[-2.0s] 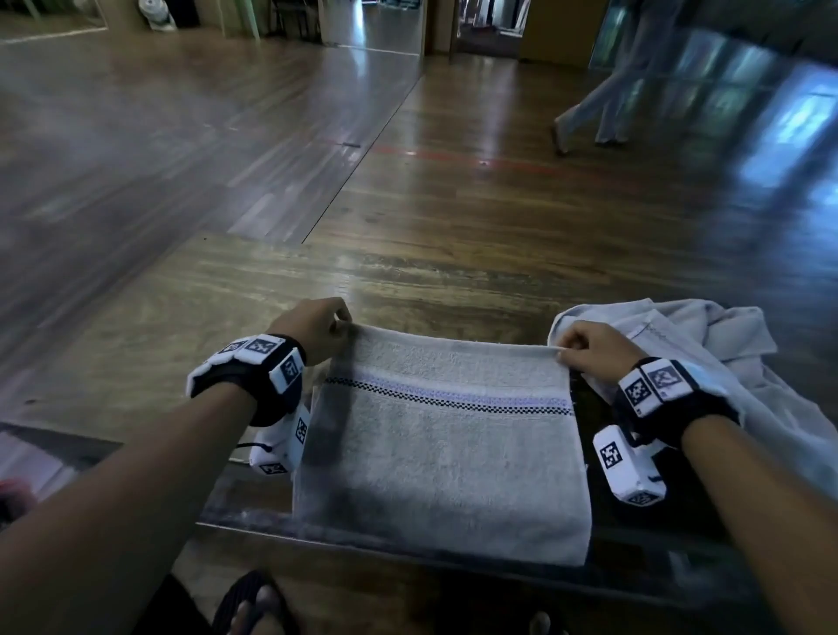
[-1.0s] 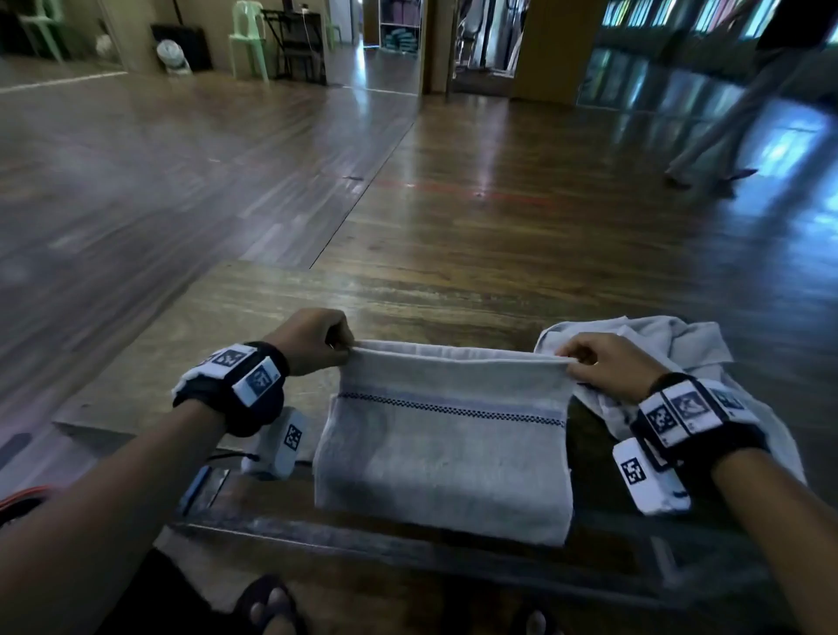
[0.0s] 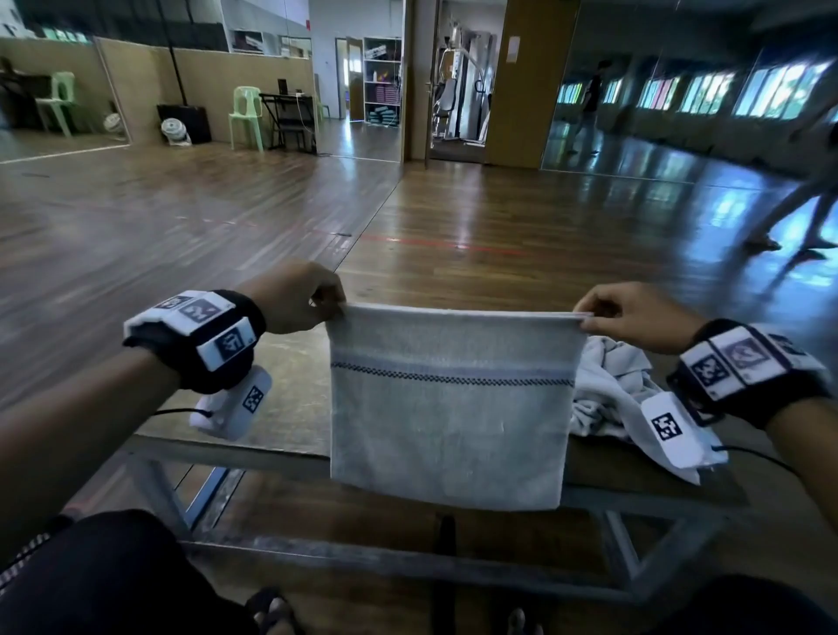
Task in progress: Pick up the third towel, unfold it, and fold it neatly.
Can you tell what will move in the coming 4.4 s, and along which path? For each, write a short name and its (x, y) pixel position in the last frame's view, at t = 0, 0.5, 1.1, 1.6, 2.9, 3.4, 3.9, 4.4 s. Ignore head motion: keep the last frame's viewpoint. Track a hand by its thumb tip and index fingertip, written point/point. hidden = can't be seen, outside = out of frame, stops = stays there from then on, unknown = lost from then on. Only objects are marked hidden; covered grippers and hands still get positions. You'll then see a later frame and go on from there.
white towel with checkered stripe: (452, 406) (442, 346) (429, 419) (427, 420) (430, 399) (429, 419) (402, 421) (397, 406)
left hand: (334, 304)/(341, 301) (331, 337)/(324, 332) (348, 381)/(347, 377) (354, 375)/(353, 372) (349, 421)/(354, 411) (342, 414)/(328, 423) (348, 434)/(327, 438) (323, 377)/(313, 370)
right hand: (580, 327)/(577, 324) (564, 349)/(561, 343) (513, 393)/(511, 387) (503, 388)/(499, 385) (516, 431)/(508, 422) (454, 391)/(456, 399) (368, 380)/(367, 371) (378, 344)/(370, 335)

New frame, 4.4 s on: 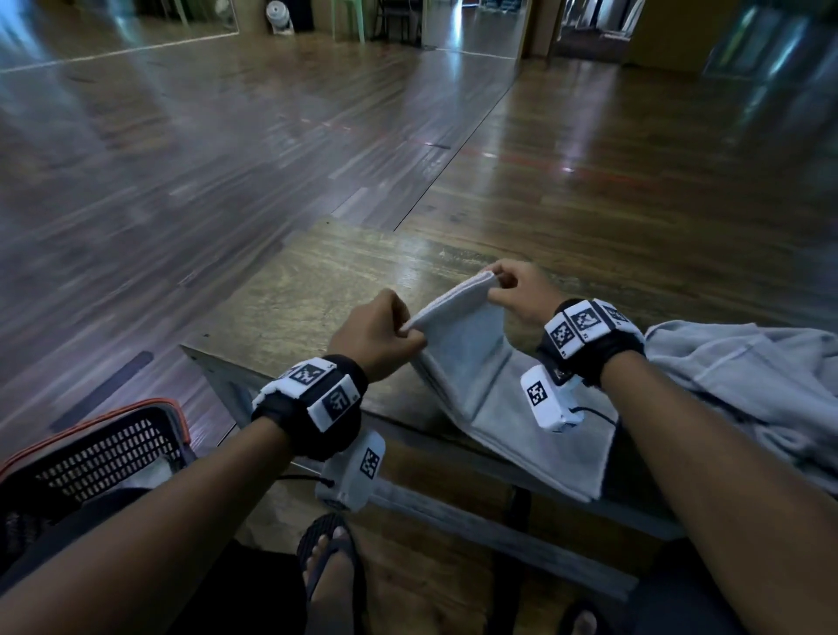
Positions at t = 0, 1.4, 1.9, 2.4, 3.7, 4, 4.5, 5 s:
white towel with checkered stripe: (504, 386) (541, 418) (573, 455) (581, 459) (583, 449) (580, 447) (583, 453) (530, 407)
left hand: (416, 335)/(405, 324) (535, 385)/(546, 378) (539, 410)/(531, 407) (539, 390)/(537, 388) (588, 437)/(562, 389) (544, 402)/(525, 369) (540, 418)/(524, 439) (454, 363)/(454, 362)
right hand: (488, 297)/(479, 284) (563, 486)/(545, 464) (620, 415)/(607, 414) (621, 407)/(624, 406) (603, 433)/(612, 399) (630, 422)/(638, 398) (630, 441)/(648, 459) (621, 379)/(612, 386)

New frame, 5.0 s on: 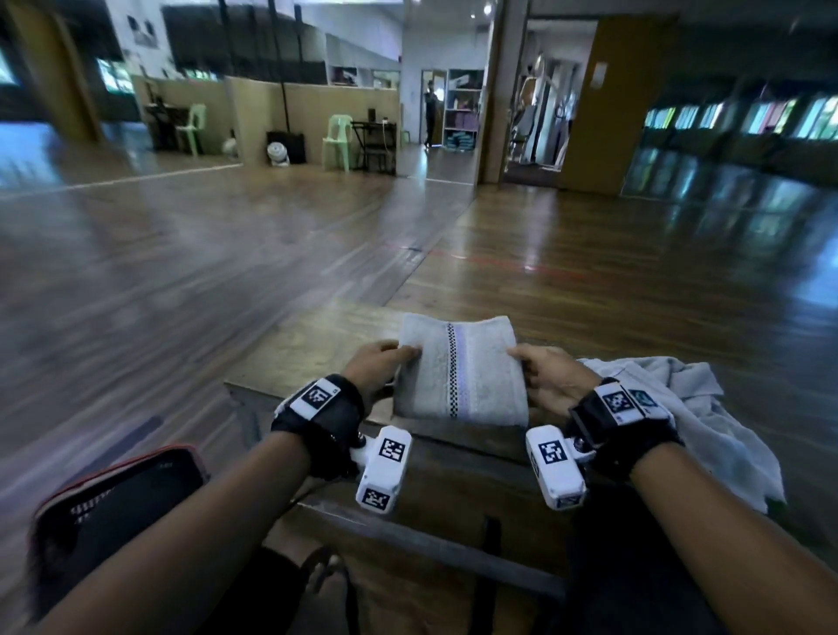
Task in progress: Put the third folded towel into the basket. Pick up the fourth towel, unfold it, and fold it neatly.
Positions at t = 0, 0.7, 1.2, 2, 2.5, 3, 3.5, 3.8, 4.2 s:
white towel with checkered stripe: (461, 371) (74, 319) (72, 470) (141, 539) (141, 542) (144, 542) (135, 544) (135, 544) hidden
left hand: (420, 348)/(421, 352) outside (12, 484)/(8, 482) (103, 554)/(99, 559) (124, 544)/(109, 537) (131, 551)/(112, 539) (70, 447)/(59, 462) (89, 336)/(80, 348) (309, 301)/(298, 299)
right hand: (504, 351)/(500, 355) (161, 268)/(164, 283) (130, 431)/(124, 435) (167, 507)/(167, 515) (148, 532)/(157, 507) (150, 539)/(157, 512) (134, 442)/(154, 446) (169, 337)/(203, 344) (358, 329)/(376, 334)

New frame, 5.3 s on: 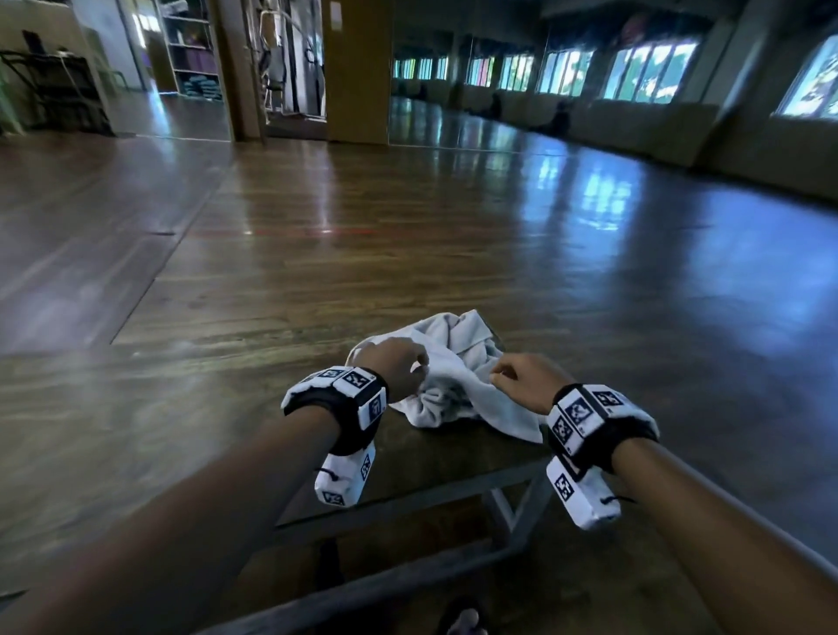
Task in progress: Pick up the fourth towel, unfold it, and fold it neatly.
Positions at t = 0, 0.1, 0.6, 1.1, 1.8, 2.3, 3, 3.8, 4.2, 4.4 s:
white towel with checkered stripe: (452, 369) (452, 369) (440, 364) (449, 355) (339, 285) outside (1, 361) (141, 417) (91, 380) (38, 382)
left hand: (426, 365)/(427, 362) (428, 349)/(432, 347) (421, 345)/(424, 347) (429, 314)/(421, 303) outside unknown
right hand: (491, 379)/(491, 389) (480, 366)/(477, 370) (452, 373)/(454, 363) (474, 331)/(482, 322) (399, 13)/outside (61, 31)/(2, 23) outside/(14, 64) (165, 182)/(170, 184) (324, 191)/(336, 200) (372, 69)/(370, 69)

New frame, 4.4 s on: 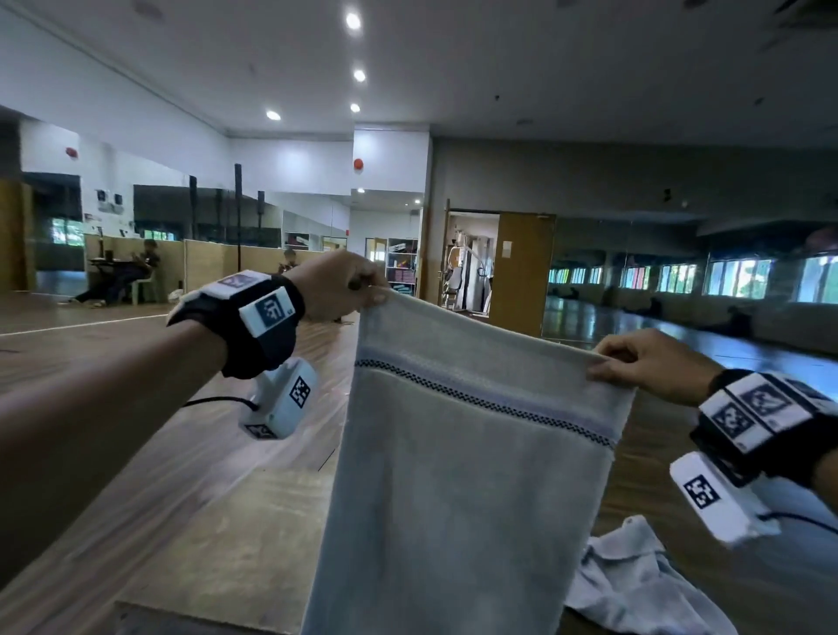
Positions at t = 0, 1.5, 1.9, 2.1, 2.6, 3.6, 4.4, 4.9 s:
white towel with checkered stripe: (465, 478) (479, 363) (464, 441) (461, 541) (452, 605) outside (448, 619) (457, 616)
left hand: (385, 298)/(384, 296) (388, 263)/(385, 266) (377, 348)/(377, 356) (371, 457)/(369, 461) (369, 593)/(360, 590) (370, 554)/(368, 553) (365, 537)/(368, 534) (365, 532)/(367, 531)
right hand: (585, 373)/(584, 374) (610, 287)/(607, 284) (580, 365)/(576, 362) (562, 477)/(559, 477) (540, 618)/(542, 618) (517, 572)/(515, 572) (536, 558)/(529, 557) (579, 578)/(572, 568)

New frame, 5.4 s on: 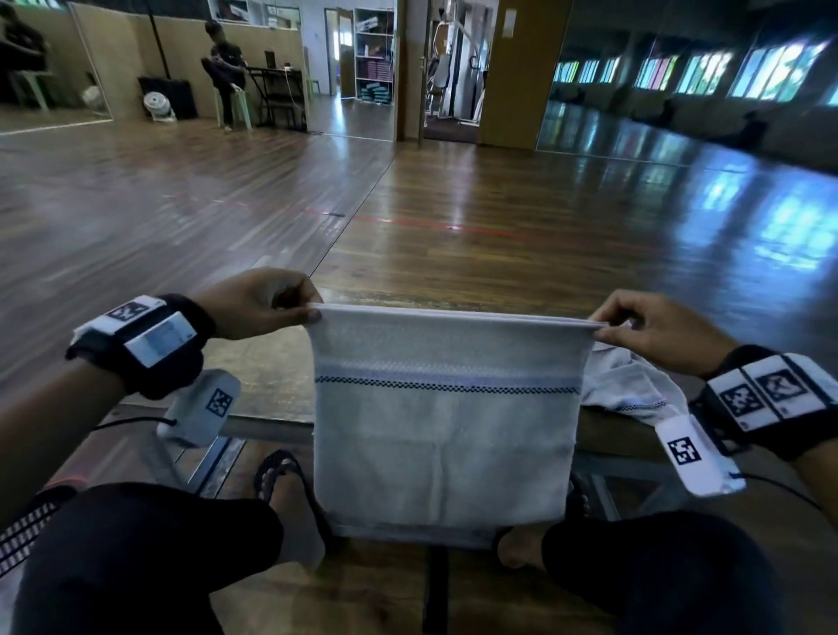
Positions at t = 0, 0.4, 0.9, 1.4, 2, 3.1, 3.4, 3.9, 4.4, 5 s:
white towel with checkered stripe: (448, 419) (448, 295) (432, 415) (433, 407) (434, 412) (435, 367) (436, 384) (420, 388) (407, 376) (424, 382)
left hand: (324, 315)/(318, 314) (320, 241)/(322, 237) (320, 417)/(322, 414) (345, 358)/(347, 356) (358, 369)/(357, 367) (360, 394)/(364, 388) (356, 392)/(342, 392) (354, 401)/(329, 408) (391, 347)/(381, 337) (458, 420)/(460, 401)
right hand: (595, 336)/(594, 333) (596, 266)/(595, 260) (537, 427)/(538, 425) (518, 374)/(519, 373) (511, 385)/(510, 388) (514, 398)/(498, 401) (455, 348)/(455, 359) (364, 352)/(366, 351) (418, 316)/(412, 321) (466, 365)/(466, 362)

